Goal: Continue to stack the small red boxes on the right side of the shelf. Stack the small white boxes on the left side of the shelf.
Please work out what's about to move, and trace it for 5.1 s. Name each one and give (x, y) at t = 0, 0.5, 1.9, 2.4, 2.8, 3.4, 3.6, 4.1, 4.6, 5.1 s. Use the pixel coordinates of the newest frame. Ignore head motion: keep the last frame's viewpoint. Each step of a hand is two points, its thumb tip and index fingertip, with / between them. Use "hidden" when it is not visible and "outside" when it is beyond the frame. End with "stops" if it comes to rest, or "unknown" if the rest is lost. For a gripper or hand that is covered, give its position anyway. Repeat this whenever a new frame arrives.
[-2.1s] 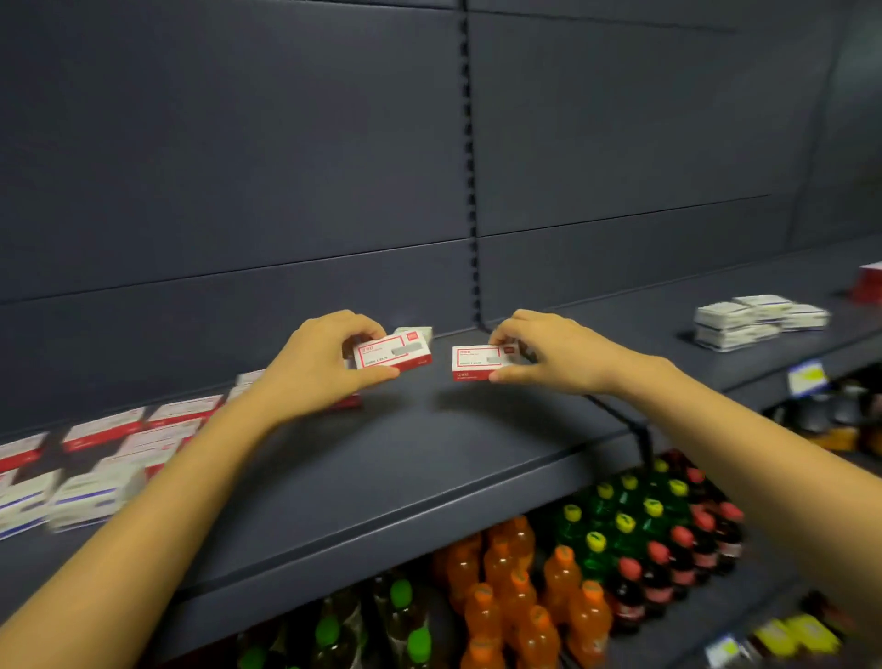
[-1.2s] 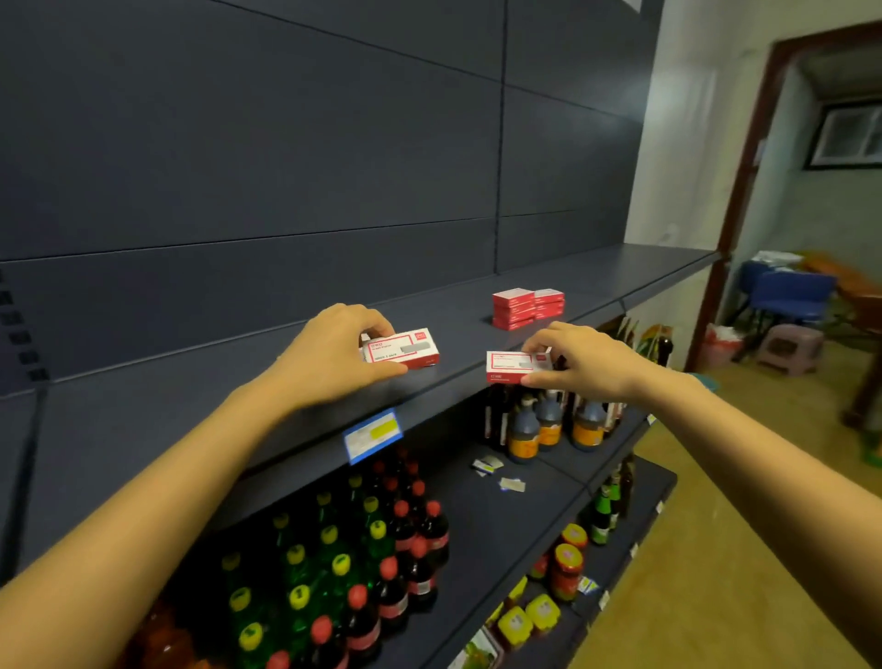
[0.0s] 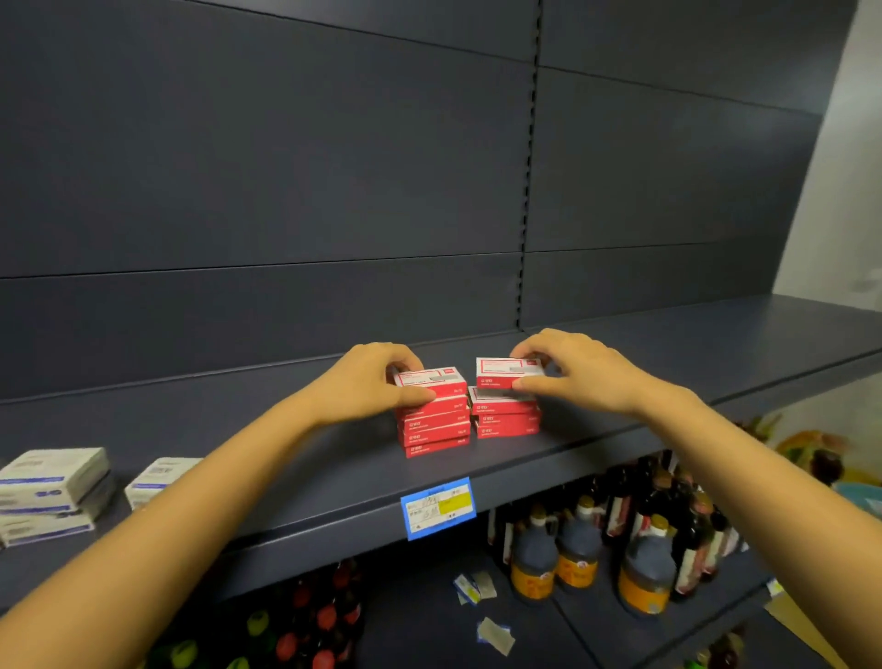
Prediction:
small red box: (509, 371) (502, 389) stops
left hand: (435, 391)/(426, 371) (347, 360)/(330, 355) unknown
right hand: (508, 382)/(507, 359) (453, 362)/(437, 333) unknown

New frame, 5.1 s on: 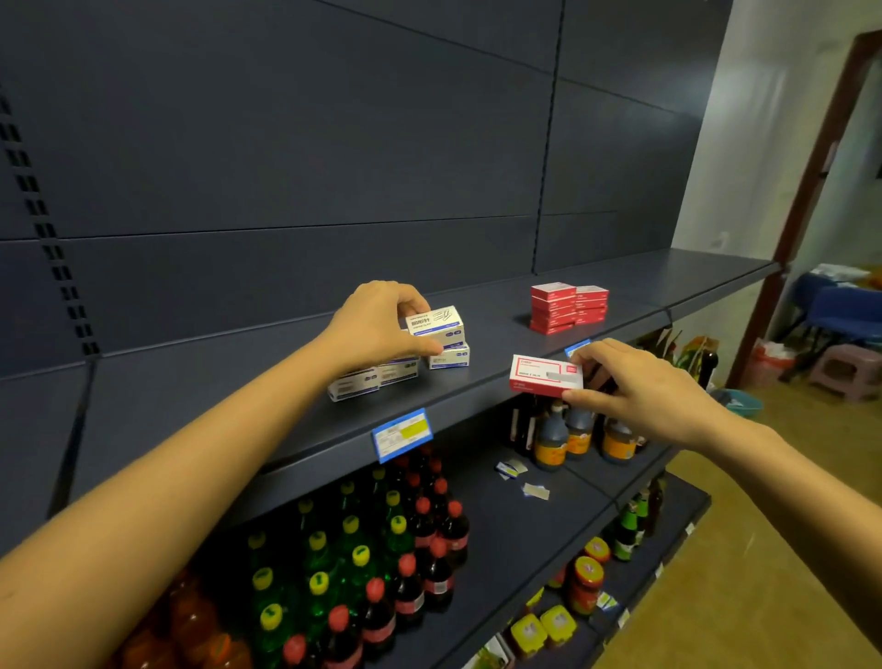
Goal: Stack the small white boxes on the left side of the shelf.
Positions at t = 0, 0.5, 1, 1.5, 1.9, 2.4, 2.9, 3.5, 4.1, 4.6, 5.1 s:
small red box: (546, 375) (552, 315) (582, 276) (586, 284) hidden hidden hidden hidden hidden hidden hidden
left hand: (444, 345)/(433, 316) (455, 347)/(438, 328) (501, 288)/(478, 283) (533, 286)/(507, 284) (519, 291)/(493, 279) (408, 377)/(355, 371) outside unknown
right hand: (557, 389)/(563, 360) (564, 324)/(564, 304) (594, 281)/(590, 268) (599, 286)/(589, 278) (571, 267)/(550, 257) (438, 323)/(407, 320) (22, 520)/outside outside outside outside outside

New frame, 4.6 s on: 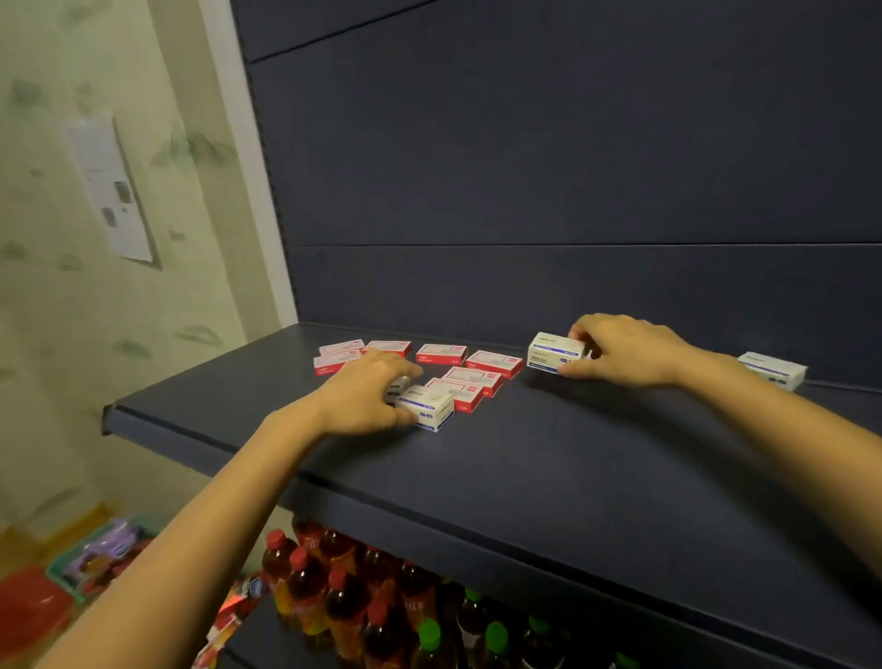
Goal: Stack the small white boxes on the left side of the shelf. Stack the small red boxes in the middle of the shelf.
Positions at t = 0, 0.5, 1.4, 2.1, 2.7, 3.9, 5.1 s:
small white box with blue stripe: (555, 353) (627, 380) hidden hidden hidden hidden hidden
small white box with blue stripe: (425, 406) (463, 386) hidden hidden hidden hidden hidden
small white box with blue stripe: (772, 370) (772, 370) (772, 370) (772, 370) (772, 370) (772, 370) (733, 372)
left hand: (417, 410)/(423, 363) (460, 401)/(469, 363) unknown
right hand: (552, 365)/(571, 346) (618, 397)/(638, 368) unknown

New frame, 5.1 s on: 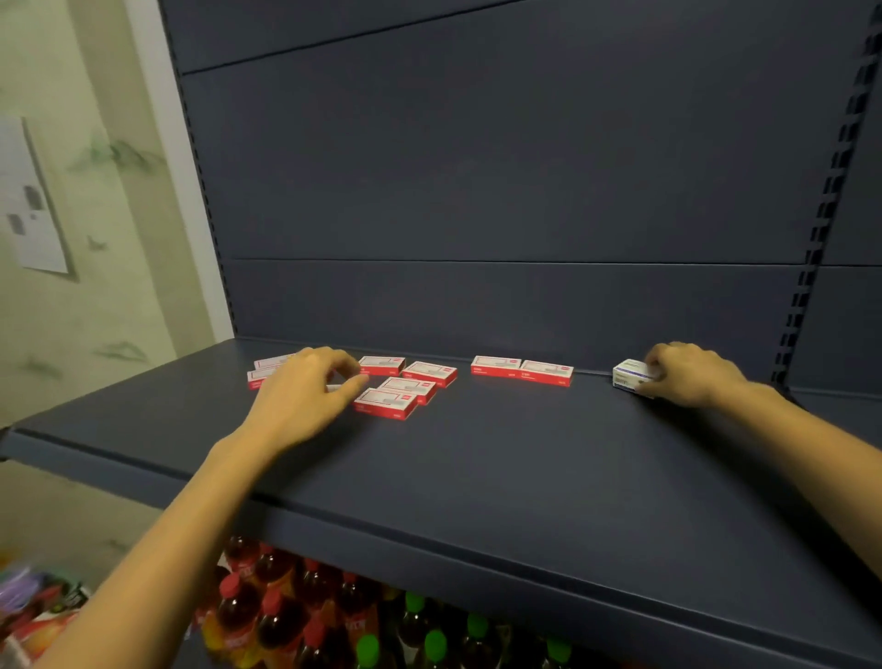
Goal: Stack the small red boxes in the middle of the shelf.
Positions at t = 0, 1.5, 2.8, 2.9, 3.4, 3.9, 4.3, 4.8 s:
small white box with blue stripe: (335, 386) (739, 486) outside outside outside stops
small white box with blue stripe: (635, 375) outside hidden hidden hidden hidden hidden hidden
left hand: (365, 370)/(360, 366) (725, 528)/(726, 450) outside outside outside outside outside (324, 580)/(307, 550)
right hand: (629, 385)/(648, 364) outside unknown

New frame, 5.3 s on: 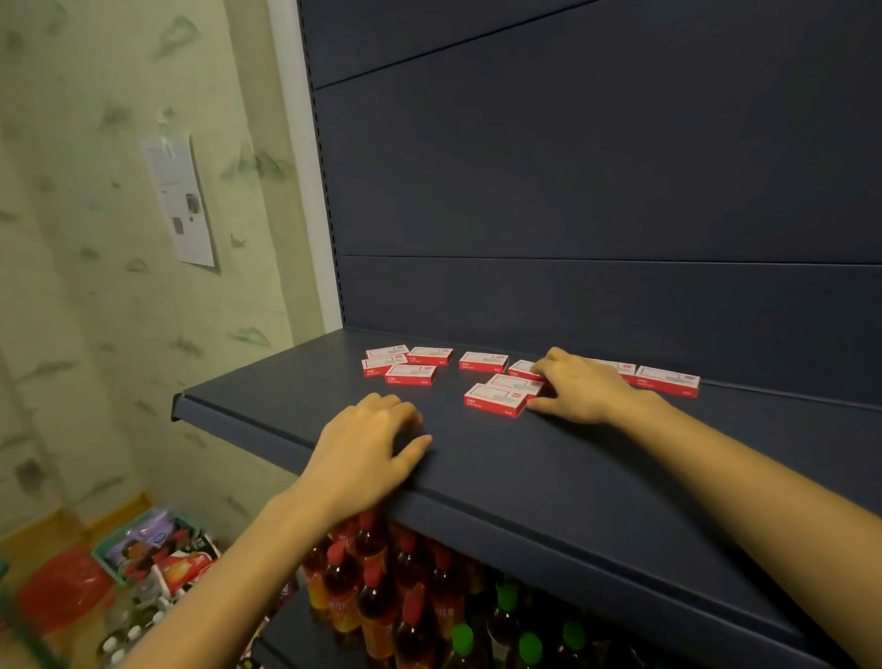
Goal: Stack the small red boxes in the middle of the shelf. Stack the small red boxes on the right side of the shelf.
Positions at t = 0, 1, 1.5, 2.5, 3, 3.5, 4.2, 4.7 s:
small red box: (495, 400) (493, 392) (678, 416) hidden hidden hidden hidden hidden
small red box: (515, 386) (597, 377) outside hidden hidden hidden hidden hidden
left hand: (434, 427)/(427, 414) (479, 397)/(480, 382) (648, 427)/(662, 392) unknown
right hand: (521, 400)/(532, 372) (592, 380)/(613, 353) outside unknown

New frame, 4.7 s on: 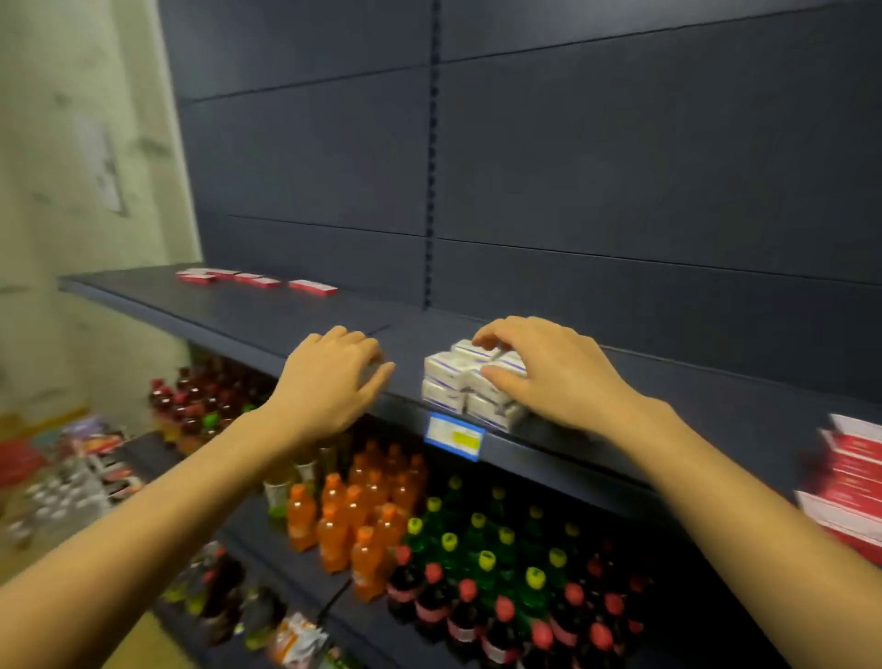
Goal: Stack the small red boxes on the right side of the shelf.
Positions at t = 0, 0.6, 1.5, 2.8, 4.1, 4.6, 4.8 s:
small red box: (302, 284) (302, 284) (302, 284) (306, 276) (548, 398) (768, 487) (794, 488)
small red box: (324, 288) (324, 288) (325, 290) (331, 301) (687, 543) outside outside
left hand: (398, 356)/(385, 351) (163, 308)/(161, 303) (209, 276)/(210, 274) (296, 278)/(308, 270) (523, 410)/(562, 382) (757, 499)/(773, 461) (790, 504)/(797, 463)
right hand: (479, 361)/(467, 336) (254, 316)/(260, 303) (299, 284)/(317, 275) (292, 287)/(314, 276) (620, 515)/(694, 497) outside outside

